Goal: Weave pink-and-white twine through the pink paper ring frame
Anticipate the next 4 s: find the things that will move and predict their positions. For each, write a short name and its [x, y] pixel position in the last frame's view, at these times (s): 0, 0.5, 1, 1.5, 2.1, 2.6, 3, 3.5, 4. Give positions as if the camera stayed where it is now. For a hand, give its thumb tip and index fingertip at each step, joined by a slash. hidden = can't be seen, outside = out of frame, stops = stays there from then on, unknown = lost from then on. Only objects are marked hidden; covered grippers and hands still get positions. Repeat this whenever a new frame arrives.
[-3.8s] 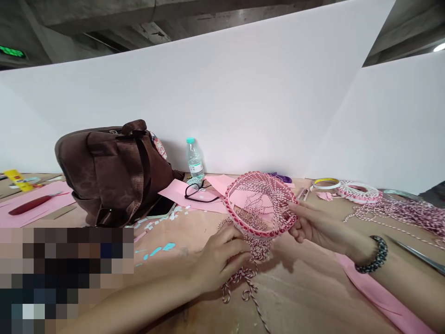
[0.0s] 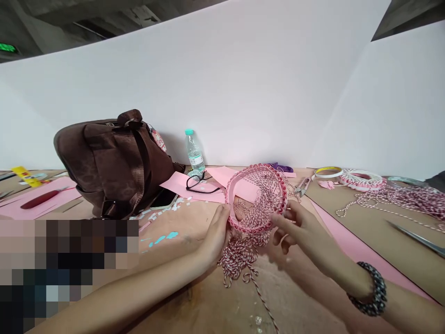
pink paper ring frame with woven net: [257, 199] [261, 199] [283, 178] [280, 180] [279, 180] [278, 179] [275, 179] stops
pink-and-white twine: [241, 254] [241, 255] [252, 231] [247, 247] [248, 247] [257, 239] [251, 247] [245, 250] hidden
left hand: [231, 204]/[236, 204] [254, 228]/[250, 225] [250, 273]/[251, 277] [250, 234]/[250, 235] [248, 233]/[249, 229] [253, 260]/[245, 266] [249, 241]/[257, 238] [244, 224]/[249, 220] unknown
right hand: [271, 215]/[274, 218] [282, 204]/[281, 209] [296, 197]/[295, 193] [295, 196]/[292, 192] [294, 196]/[292, 194] [293, 197]/[290, 197] [291, 195]/[289, 196] [288, 191]/[290, 198] [290, 189]/[293, 197]

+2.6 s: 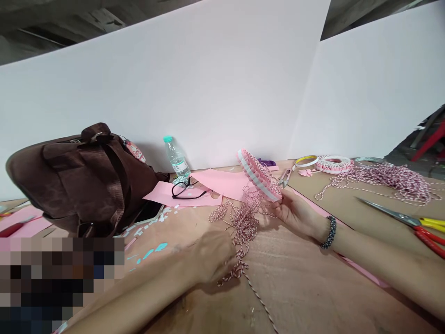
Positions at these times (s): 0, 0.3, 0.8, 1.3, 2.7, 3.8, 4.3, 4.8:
pink paper ring frame with woven net: [259, 175] [256, 176] [252, 176] [254, 174] [252, 197] [252, 194] [251, 196] [245, 194]
pink-and-white twine: [241, 237] [237, 245] [232, 247] hidden [234, 248] [230, 250] [231, 250] [229, 247]
left hand: [240, 257]/[234, 264] [236, 239]/[243, 235] [230, 224]/[235, 219] unknown
right hand: [274, 191]/[271, 190] [272, 188]/[271, 190] [270, 185]/[271, 192] [271, 183]/[274, 190] [268, 188]/[272, 198] [265, 210]/[262, 205] [265, 209]/[262, 203] [273, 197]/[274, 188]

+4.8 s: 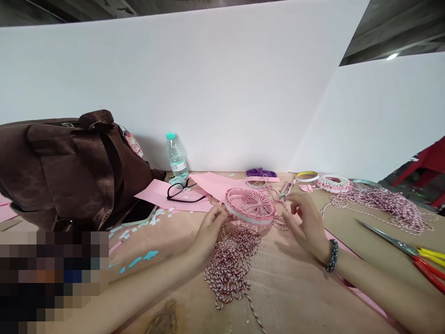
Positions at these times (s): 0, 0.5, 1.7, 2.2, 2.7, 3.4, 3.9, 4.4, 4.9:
pink paper ring frame with woven net: [250, 205] [234, 199] [226, 197] [236, 196] [240, 199] [263, 194] [262, 199] [262, 206] [261, 204]
left hand: [229, 213]/[225, 219] [218, 201]/[218, 196] [218, 192]/[226, 193] [219, 201]/[222, 191] [221, 203]/[220, 193] [235, 215]/[235, 218] [235, 216]/[231, 219] [238, 214]/[236, 218] [239, 219]/[240, 226]
right hand: [280, 212]/[281, 201] [275, 215]/[270, 203] [292, 190]/[288, 197] [272, 227]/[274, 221] [261, 234]/[260, 241] [282, 206]/[280, 216] [285, 202]/[285, 213] [287, 202]/[280, 212] [284, 205]/[280, 207]

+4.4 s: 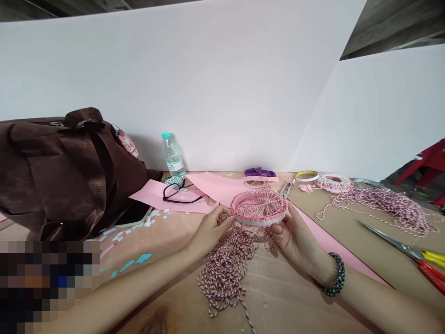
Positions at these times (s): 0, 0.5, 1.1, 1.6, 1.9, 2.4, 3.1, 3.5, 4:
pink paper ring frame with woven net: [259, 208] [258, 206] [255, 213] [258, 202] [264, 193] stops
pink-and-white twine: [227, 267] [226, 270] [227, 270] [227, 269] [227, 271] [233, 277] [225, 270] stops
left hand: [234, 216]/[232, 220] [235, 221]/[237, 228] [232, 214]/[231, 227] [227, 214]/[224, 221] [236, 224]/[237, 227] [240, 294]/[240, 294] [226, 202]/[226, 205] [252, 203]/[254, 207] [238, 215]/[235, 218]
right hand: [285, 203]/[278, 214] [282, 206]/[278, 209] [271, 222]/[268, 204] [273, 218]/[271, 207] [285, 208]/[278, 194] [284, 206]/[277, 194] stops

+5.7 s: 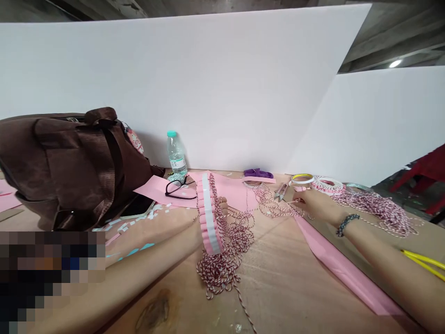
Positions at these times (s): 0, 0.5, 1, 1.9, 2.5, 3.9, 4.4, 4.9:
pink paper ring frame with woven net: hidden hidden [237, 197] [254, 188] [248, 195] [226, 196] [226, 194] [227, 192]
right hand: [291, 204]/[295, 210] [277, 183]/[271, 177] [260, 213]/[251, 209] [273, 193]/[273, 188] [258, 210]/[260, 206] [247, 223]/[247, 233] [259, 221]/[262, 229] [256, 224]/[252, 231]

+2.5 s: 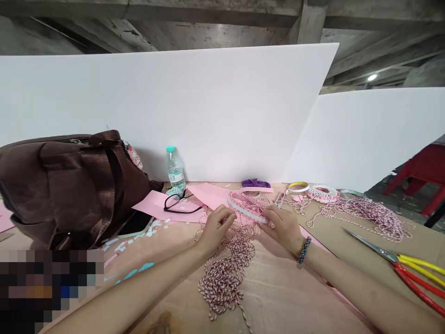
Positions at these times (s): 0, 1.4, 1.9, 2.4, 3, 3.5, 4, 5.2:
pink paper ring frame with woven net: [248, 208] [226, 209] [227, 207] [227, 205] [246, 209] [260, 195] [260, 188] [254, 193]
left hand: [237, 215]/[237, 222] [205, 195]/[212, 192] unknown
right hand: [258, 222]/[260, 219] [248, 236]/[249, 247] [260, 234]/[263, 242] [257, 237]/[253, 245] [262, 216]/[261, 209] [280, 193]/[280, 195] [285, 191]/[285, 186] [276, 204]/[273, 194]

